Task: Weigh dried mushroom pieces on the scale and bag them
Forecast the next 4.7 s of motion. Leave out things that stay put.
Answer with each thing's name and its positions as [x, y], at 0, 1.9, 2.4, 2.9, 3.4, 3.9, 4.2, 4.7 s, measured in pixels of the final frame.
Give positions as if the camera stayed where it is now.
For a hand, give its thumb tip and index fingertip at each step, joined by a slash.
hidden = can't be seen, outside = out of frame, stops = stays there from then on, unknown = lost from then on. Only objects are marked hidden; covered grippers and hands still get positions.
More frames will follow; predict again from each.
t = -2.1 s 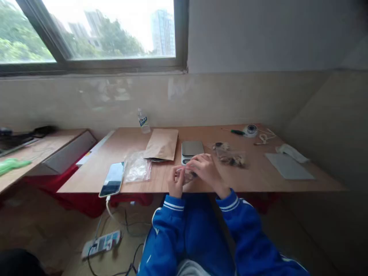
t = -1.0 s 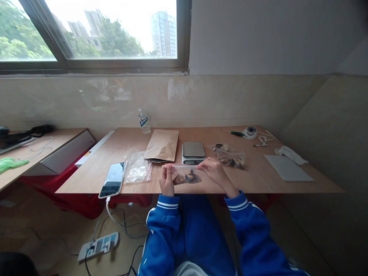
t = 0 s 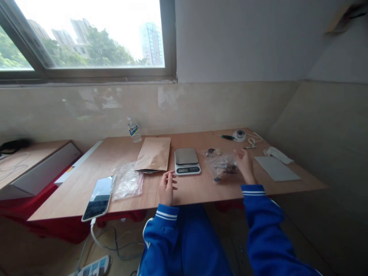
clear zip bag of dried mushrooms: [222, 167] [219, 160] stops
left hand: [172, 174]/[175, 173] [151, 165]/[153, 162] stops
right hand: [236, 150]/[238, 150] [153, 166]/[150, 159] [157, 171]/[153, 168] [184, 154]/[182, 152] [160, 178]/[153, 168] [155, 170]/[152, 167] [159, 171]/[153, 167] [179, 158]/[181, 158]

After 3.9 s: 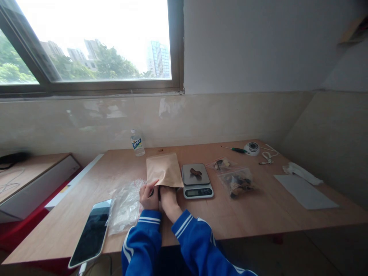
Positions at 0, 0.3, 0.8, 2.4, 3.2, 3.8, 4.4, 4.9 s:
right hand: [161, 190]/[157, 186] [165, 193]/[159, 189] [190, 178]/[191, 178] [161, 188]/[156, 188] [202, 181]/[204, 175] [210, 181]/[205, 175] [219, 177]/[216, 173] [212, 189]/[205, 187]

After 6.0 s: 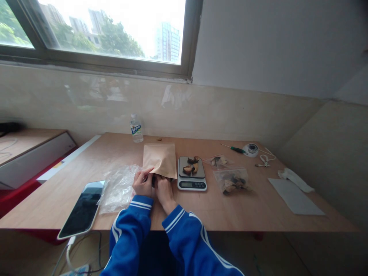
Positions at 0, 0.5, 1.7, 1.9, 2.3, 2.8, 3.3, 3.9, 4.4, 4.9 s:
right hand: [157, 180]/[154, 175] [157, 181]/[153, 176] [210, 167]/[207, 168] [207, 167]/[202, 166] [210, 172]/[202, 170] [162, 188]/[157, 183] [211, 172]/[210, 166] [211, 173]/[207, 169] [159, 189]/[154, 179] [160, 187]/[157, 180]

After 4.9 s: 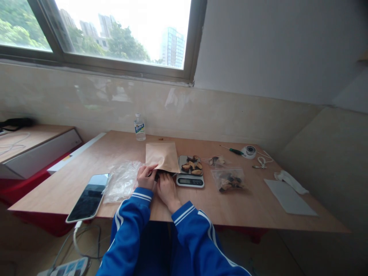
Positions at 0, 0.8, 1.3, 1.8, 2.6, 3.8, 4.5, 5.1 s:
right hand: [160, 181]/[158, 175] [163, 182]/[160, 175] [163, 179]/[159, 172] [165, 178]/[162, 173] [187, 174]/[184, 167] [211, 167]/[206, 163] [207, 165]/[201, 163] [202, 165]/[202, 168]

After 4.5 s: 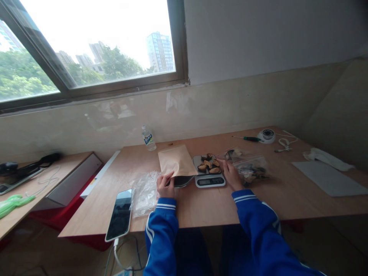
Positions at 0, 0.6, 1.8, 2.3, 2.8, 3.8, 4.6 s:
slender dried mushroom piece: hidden hidden hidden hidden hidden [181, 183] [215, 201]
right hand: [223, 162]/[216, 160] [218, 162]/[219, 165] [230, 161]/[224, 162] unknown

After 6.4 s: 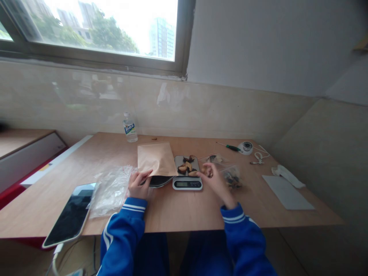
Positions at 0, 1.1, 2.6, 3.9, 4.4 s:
empty clear zip bag: hidden hidden [118, 186] [164, 182] [162, 196]
curved dried mushroom piece: [194, 174] [194, 174] [212, 177] [219, 183] [219, 183]
left hand: [149, 174]/[150, 170] [144, 172]/[145, 168] [133, 196]/[131, 192] [161, 192]/[158, 195] [156, 196]/[152, 197]
right hand: [197, 175]/[201, 168] [216, 171]/[211, 168] [218, 177]/[213, 175] [197, 180]/[193, 175] [197, 173]/[197, 174]

